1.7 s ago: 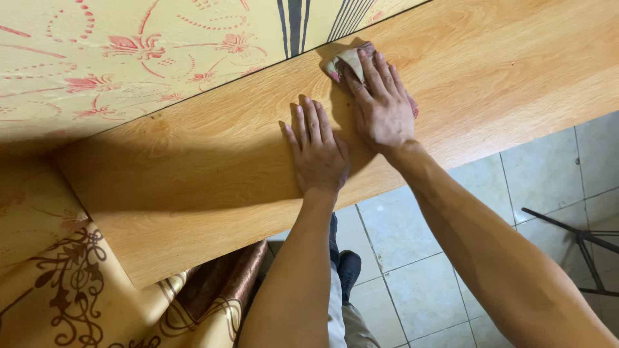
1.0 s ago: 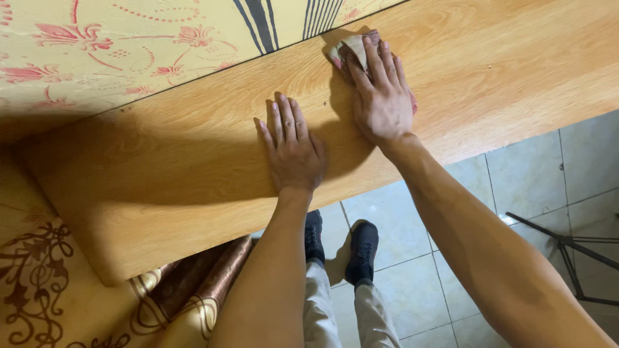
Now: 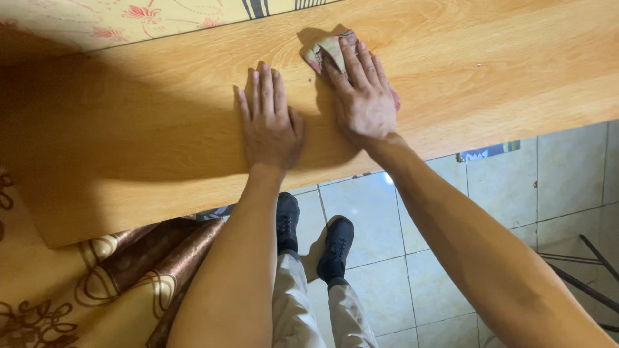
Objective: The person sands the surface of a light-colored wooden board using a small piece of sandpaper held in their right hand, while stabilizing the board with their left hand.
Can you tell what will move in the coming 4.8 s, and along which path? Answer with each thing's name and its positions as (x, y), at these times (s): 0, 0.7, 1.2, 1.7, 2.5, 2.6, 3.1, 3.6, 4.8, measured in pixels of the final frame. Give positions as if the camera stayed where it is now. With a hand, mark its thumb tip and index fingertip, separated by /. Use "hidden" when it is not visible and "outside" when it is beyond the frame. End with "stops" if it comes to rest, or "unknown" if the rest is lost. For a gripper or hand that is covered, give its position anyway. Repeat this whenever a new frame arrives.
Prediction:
small folded beige and pink cloth: (335, 51) (405, 38) (396, 72) (384, 20) (421, 5) (405, 26) (451, 87) (469, 0) (450, 59)
left hand: (292, 113)/(273, 72) (348, 97)/(333, 55) (350, 95)/(337, 53) (349, 98)/(333, 55) (349, 97)/(333, 53) (350, 97)/(335, 53) (386, 93)/(383, 53) (406, 85)/(395, 46) (408, 85)/(400, 43)
right hand: (341, 91)/(327, 59) (407, 74)/(398, 41) (396, 106)/(389, 76) (385, 54)/(376, 24) (413, 48)/(410, 7) (405, 65)/(400, 28) (445, 122)/(445, 91) (456, 41)/(461, 2) (445, 96)/(443, 63)

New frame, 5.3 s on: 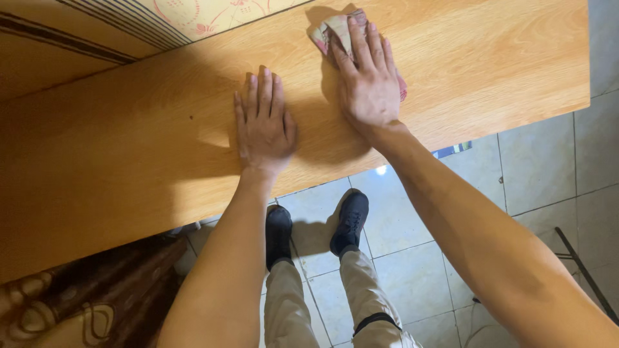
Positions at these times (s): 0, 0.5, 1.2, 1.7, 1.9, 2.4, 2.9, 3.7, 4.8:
small folded beige and pink cloth: (340, 30) (382, 92) (365, 59) outside (380, 42) outside (415, 76) (430, 28) outside
left hand: (286, 113)/(275, 76) (317, 107)/(308, 70) (343, 91)/(329, 54) (344, 93)/(327, 52) (345, 92)/(329, 52) (343, 93)/(327, 55) (347, 90)/(330, 53) (407, 74)/(398, 34) (406, 77)/(393, 36)
right hand: (344, 70)/(334, 38) (386, 127)/(375, 99) (373, 97)/(361, 67) (394, 42)/(386, 6) (385, 78)/(373, 45) (414, 24)/outside (416, 113)/(408, 84) (425, 66)/(425, 31) (480, 15)/outside

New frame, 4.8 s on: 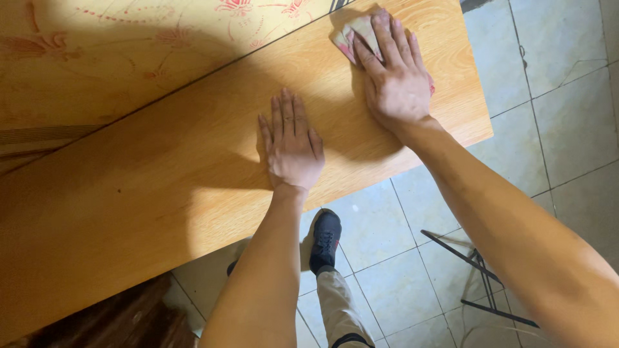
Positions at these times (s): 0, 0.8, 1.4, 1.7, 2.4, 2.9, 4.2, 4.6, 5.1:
small folded beige and pink cloth: (365, 33) (397, 94) (426, 85) (425, 34) outside (425, 10) (387, 64) (381, 9) (395, 54)
left hand: (311, 129)/(292, 94) (320, 117)/(302, 85) (359, 99)/(345, 62) (357, 99)/(345, 62) (358, 101)/(345, 63) (359, 100)/(345, 63) (354, 99)/(339, 62) (353, 99)/(338, 62) (299, 127)/(286, 94)
right hand: (366, 68)/(354, 37) (397, 129)/(385, 98) (423, 117)/(416, 88) (418, 75)/(414, 43) (432, 35)/outside (426, 46)/(418, 17) (396, 97)/(383, 68) (382, 51)/(370, 15) (403, 86)/(388, 59)

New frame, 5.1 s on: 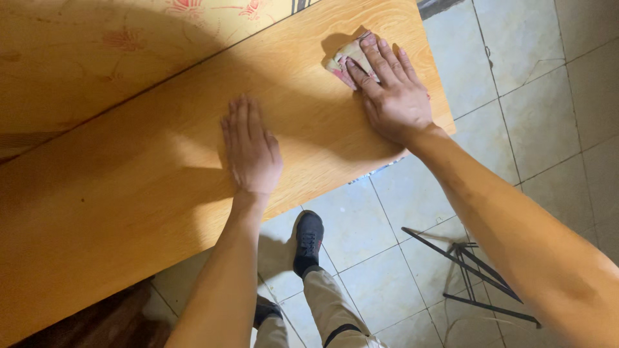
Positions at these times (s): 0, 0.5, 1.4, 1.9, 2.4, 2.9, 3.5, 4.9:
small folded beige and pink cloth: (356, 56) (298, 68) (342, 100) (321, 81) (374, 75) (281, 63) (289, 61) (257, 121)
left hand: (267, 130)/(251, 98) (268, 131)/(251, 99) (268, 129)/(252, 96) (270, 132)/(252, 98) (271, 129)/(253, 96) (273, 130)/(252, 97) (225, 160)/(206, 129) (223, 161)/(202, 128)
right hand: (366, 87)/(350, 62) (309, 104)/(291, 76) (349, 134)/(337, 105) (328, 113)/(316, 85) (376, 111)/(362, 79) (291, 98)/(276, 64) (297, 95)/(280, 66) (274, 151)/(253, 129)

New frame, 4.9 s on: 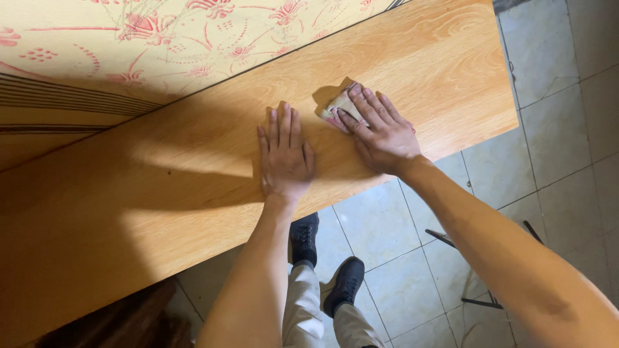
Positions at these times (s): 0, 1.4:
small folded beige and pink cloth: (345, 105) (285, 123)
left hand: (308, 143)/(293, 110) (255, 162)/(239, 130)
right hand: (358, 135)/(341, 112) (300, 151)/(280, 130)

